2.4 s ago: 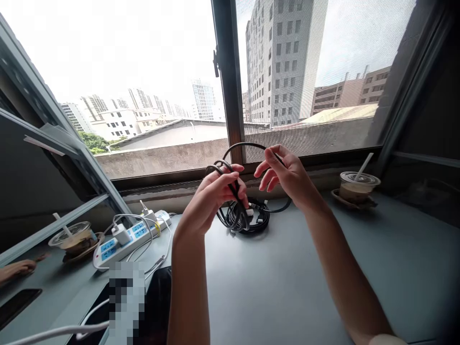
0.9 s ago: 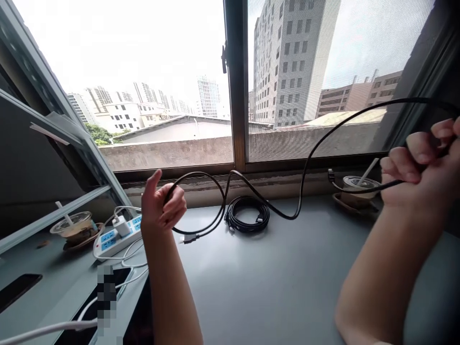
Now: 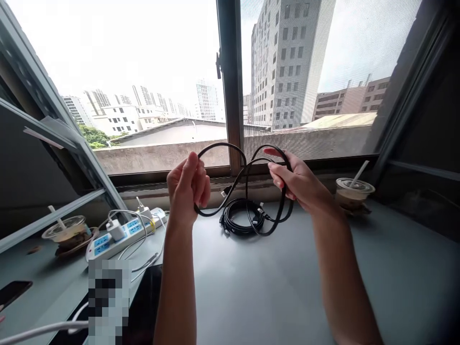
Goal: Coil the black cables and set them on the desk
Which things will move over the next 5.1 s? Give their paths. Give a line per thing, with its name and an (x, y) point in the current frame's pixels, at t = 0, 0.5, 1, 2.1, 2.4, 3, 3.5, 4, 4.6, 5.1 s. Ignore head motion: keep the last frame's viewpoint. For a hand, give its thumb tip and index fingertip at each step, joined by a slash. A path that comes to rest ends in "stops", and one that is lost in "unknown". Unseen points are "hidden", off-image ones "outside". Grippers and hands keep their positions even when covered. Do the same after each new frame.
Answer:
black HDMI cable: (246, 177) (236, 169) (237, 158) (226, 199) (222, 196) (229, 207) (261, 202) (251, 184) (250, 186) (236, 174)
left hand: (195, 150)/(201, 177) (144, 154)/(154, 165) (213, 165)/(231, 183) (227, 162)/(238, 170) (225, 158)/(237, 174) (232, 165)/(234, 218) (238, 191)/(234, 182) (225, 164)/(219, 191) (228, 168)/(211, 187) (219, 165)/(198, 186)
right hand: (266, 164)/(263, 153) (278, 155)/(280, 145) (257, 168)/(260, 156) (236, 184)/(240, 202) (234, 206)/(231, 202) (235, 202)/(236, 203) (265, 180)/(255, 179) (267, 162)/(263, 156) (270, 159)/(270, 174) (261, 157)/(270, 175)

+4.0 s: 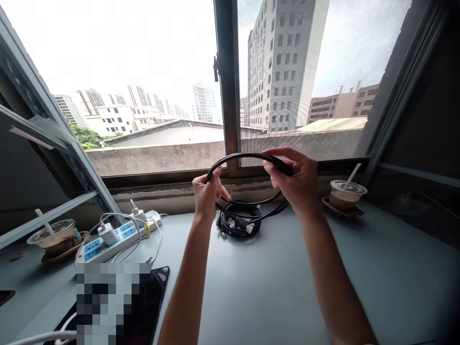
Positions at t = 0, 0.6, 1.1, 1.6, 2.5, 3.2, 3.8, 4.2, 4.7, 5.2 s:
black HDMI cable: (249, 187) (247, 188) (234, 177) (229, 165) (225, 175) (221, 202) (246, 197) (263, 174) (256, 167) (244, 166)
left hand: (223, 167)/(217, 194) (225, 171)/(208, 190) (217, 167)/(195, 189) (206, 166)/(186, 190) (198, 163)/(182, 186) (201, 177)/(189, 189) (223, 170)/(213, 190) (245, 185)/(248, 196) (245, 183)/(260, 196) (222, 169)/(224, 188)
right hand: (264, 165)/(260, 159) (267, 162)/(267, 177) (258, 160)/(267, 177) (278, 149)/(257, 162) (254, 173)/(247, 164) (256, 172)/(246, 174) (251, 182)/(243, 178) (281, 156)/(280, 145) (284, 152)/(281, 140) (265, 156)/(264, 152)

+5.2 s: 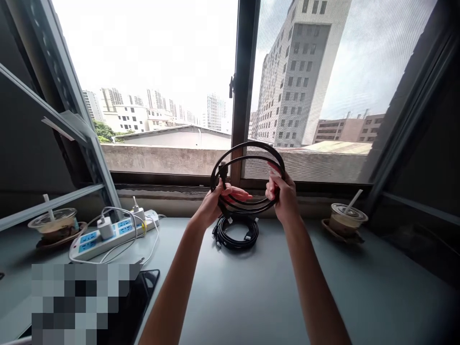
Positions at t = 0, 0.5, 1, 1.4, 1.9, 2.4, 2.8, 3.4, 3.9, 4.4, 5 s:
black HDMI cable: (248, 178) (242, 195) (246, 200) (250, 213) (247, 215) (247, 216) (251, 209) (245, 212) (241, 219) (240, 224) (245, 226)
left hand: (227, 179)/(226, 197) (222, 179)/(213, 197) (219, 176)/(226, 189) (240, 183)/(245, 197) (241, 180)/(245, 198) (241, 182)/(229, 201) (242, 188)/(231, 205) (235, 187)/(220, 199) (230, 212)/(226, 211) (228, 216)/(227, 210) (229, 219)/(230, 213)
right hand: (269, 171)/(268, 167) (259, 178)/(260, 162) (267, 174)/(259, 166) (248, 187)/(244, 183) (245, 185)/(245, 184) (240, 193)/(239, 183) (257, 176)/(260, 171) (245, 188)/(243, 179) (248, 204)/(248, 198) (249, 212)/(250, 211) (252, 214)/(254, 213)

